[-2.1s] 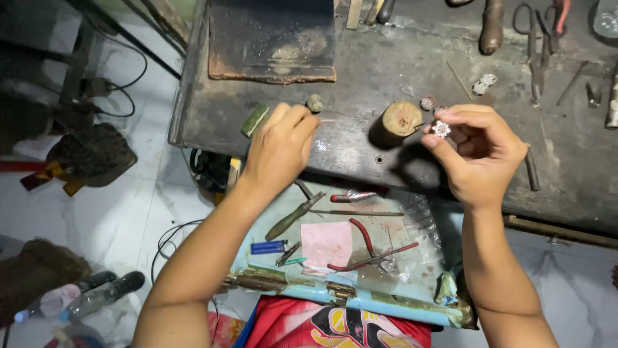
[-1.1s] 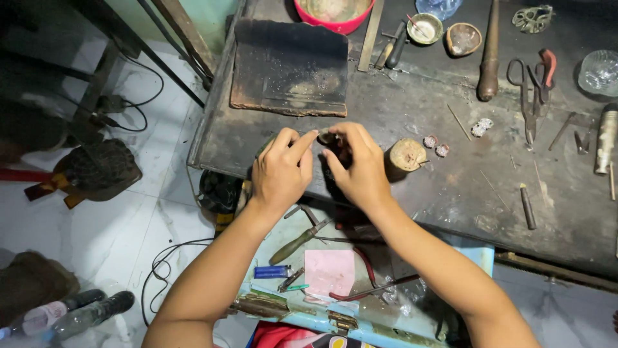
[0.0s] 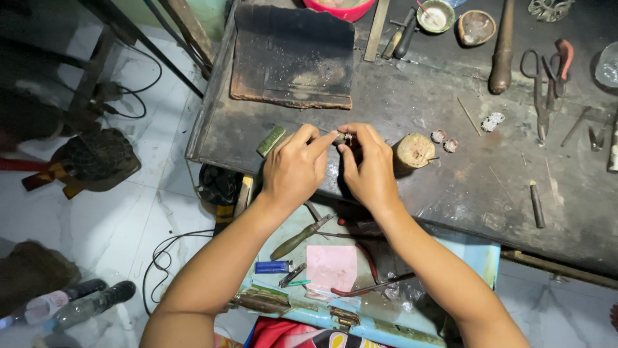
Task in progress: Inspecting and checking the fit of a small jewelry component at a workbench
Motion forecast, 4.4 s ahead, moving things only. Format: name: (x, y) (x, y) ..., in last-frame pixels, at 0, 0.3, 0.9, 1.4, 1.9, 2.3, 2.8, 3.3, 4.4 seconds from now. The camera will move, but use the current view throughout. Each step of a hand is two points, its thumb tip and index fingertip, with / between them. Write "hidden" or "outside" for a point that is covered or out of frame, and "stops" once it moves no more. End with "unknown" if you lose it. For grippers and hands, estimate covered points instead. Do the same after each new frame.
ring with star-shaped jeweled head: (348, 137) (348, 138) (385, 152) (423, 167) (429, 165) (451, 161) (466, 157) (453, 147) (396, 143)
left hand: (319, 144)/(335, 137) (317, 148)/(333, 142) (314, 177)/(323, 176) (315, 175)/(322, 174) (313, 170)/(319, 170) (308, 174)/(321, 165) (311, 173)/(322, 164) (312, 176)/(321, 164) (377, 149)/(395, 143)
right hand: (342, 145)/(341, 130) (341, 146)/(339, 131) (366, 176)/(361, 155) (418, 173)/(428, 156) (424, 170)/(435, 155) (447, 169)/(462, 154) (456, 162)/(480, 147) (442, 150)/(467, 132) (387, 144)/(399, 139)

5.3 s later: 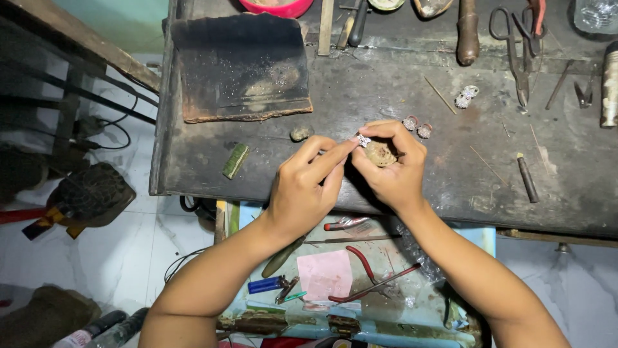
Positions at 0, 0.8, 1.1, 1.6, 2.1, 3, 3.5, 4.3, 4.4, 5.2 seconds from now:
ring with star-shaped jeweled head: (363, 141) (362, 142) (362, 142) (361, 142) (360, 142) (361, 141) (377, 172) (386, 180) (386, 181) (384, 186)
left hand: (340, 156)/(356, 147) (339, 154)/(355, 148) (339, 155)/(354, 148) (339, 156)/(353, 149) (342, 155)/(355, 150) (341, 156)/(356, 148) (357, 191)/(366, 177) (363, 196)/(374, 183) (364, 195)/(374, 182) (357, 192)/(370, 195)
right hand: (357, 140)/(364, 134) (355, 140)/(361, 136) (354, 141)/(360, 137) (352, 143)/(361, 137) (352, 145)/(362, 136) (354, 147)/(361, 136) (365, 183)/(368, 161) (374, 187)/(392, 167) (375, 189)/(393, 172) (376, 193)/(393, 177)

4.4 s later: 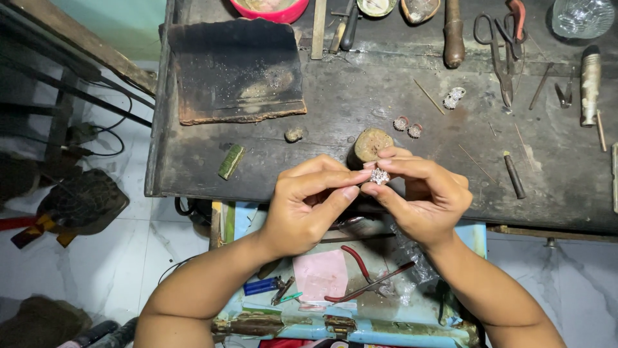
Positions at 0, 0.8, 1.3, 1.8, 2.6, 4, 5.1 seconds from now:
ring with star-shaped jeweled head: (380, 176) (377, 181) (380, 183) (379, 184) (380, 185) (379, 193) (400, 170)
left hand: (358, 188)/(367, 175) (351, 185)/(364, 187) (347, 188)/(360, 187) (348, 187)/(362, 189) (354, 186)/(363, 189) (359, 203)/(363, 199) (359, 196)/(365, 194)
right hand: (369, 184)/(386, 167) (370, 189)/(386, 172) (372, 188)/(384, 176) (372, 186)/(382, 177) (372, 188)/(381, 178) (382, 201)/(376, 187) (409, 179)/(400, 156)

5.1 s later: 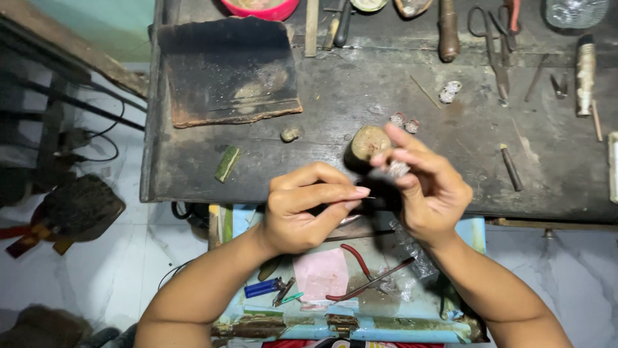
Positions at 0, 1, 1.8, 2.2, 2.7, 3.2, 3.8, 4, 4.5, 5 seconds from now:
ring with star-shaped jeweled head: (397, 169) (422, 125) (395, 131) (391, 132) (390, 132) (389, 131) (388, 131) (390, 131) (389, 132) (403, 132)
thin pick stick: (367, 197) hidden (277, 143) hidden hidden hidden hidden hidden hidden (287, 172)
left hand: (357, 197)/(362, 195) (342, 173)/(350, 172) (266, 156)/(274, 148) (270, 157)/(284, 144) (275, 191)/(286, 178) (282, 190)/(286, 181) (281, 189)/(287, 181) (274, 181)/(279, 173) stops
right hand: (406, 179)/(397, 155) (428, 129)/(427, 107) (397, 136)/(397, 117) (396, 137)/(393, 121) (395, 137)/(391, 119) (395, 137)/(391, 120) (393, 136)/(390, 121) (393, 136)/(391, 120) (393, 138)/(391, 121) (400, 143)/(406, 117)

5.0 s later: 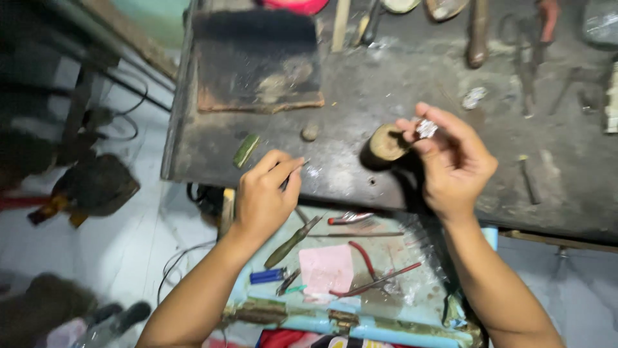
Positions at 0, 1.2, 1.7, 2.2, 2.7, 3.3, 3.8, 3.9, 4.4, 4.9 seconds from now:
ring with star-shaped jeweled head: (426, 129) (413, 165) (411, 166) (412, 164) (412, 165) (411, 165) (409, 164) (408, 163) (406, 166) (408, 172)
left hand: (296, 169)/(302, 161) (379, 169)/(398, 164) (377, 174)/(397, 168) (378, 171)/(400, 167) (377, 172)/(401, 166) (379, 169)/(400, 165) (378, 169)/(396, 165) (378, 169)/(396, 165) (380, 170)/(394, 167) (383, 174)/(398, 173)
right hand: (422, 139)/(430, 114) (414, 174)/(419, 155) (405, 177)/(417, 158) (409, 173)/(423, 155) (406, 171)/(423, 157) (401, 173)/(420, 160) (400, 171)/(417, 159) (400, 171)/(416, 158) (398, 174)/(413, 166) (399, 172)/(411, 179)

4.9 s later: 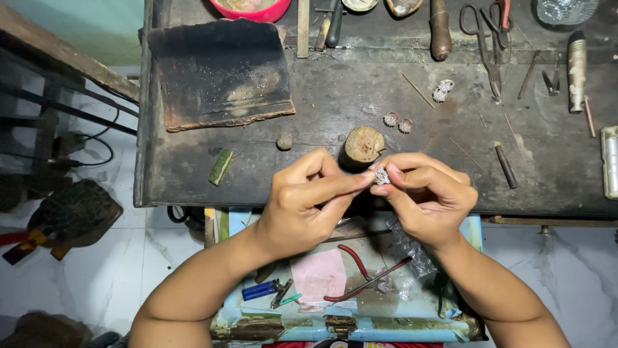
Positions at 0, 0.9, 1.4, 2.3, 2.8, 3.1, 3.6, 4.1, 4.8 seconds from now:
ring with star-shaped jeweled head: (381, 177) (389, 179) (390, 178) (387, 190) (385, 193) (385, 191) (381, 185) (379, 181) (383, 177)
left hand: (356, 183)/(370, 182) (363, 188)/(375, 185) (364, 189)/(374, 180) (354, 193)/(368, 193) (352, 191)/(368, 194) (357, 189)/(364, 193) (360, 188)/(363, 185) (355, 188)/(361, 180) (270, 158)/(276, 149)
right hand: (373, 178)/(386, 183) (387, 191)/(413, 180) (378, 193)/(395, 189) (378, 199)/(394, 182) (375, 198)/(390, 185) (374, 197)/(388, 183) (373, 191)/(386, 179) (375, 189)/(391, 174) (374, 192)/(396, 169)

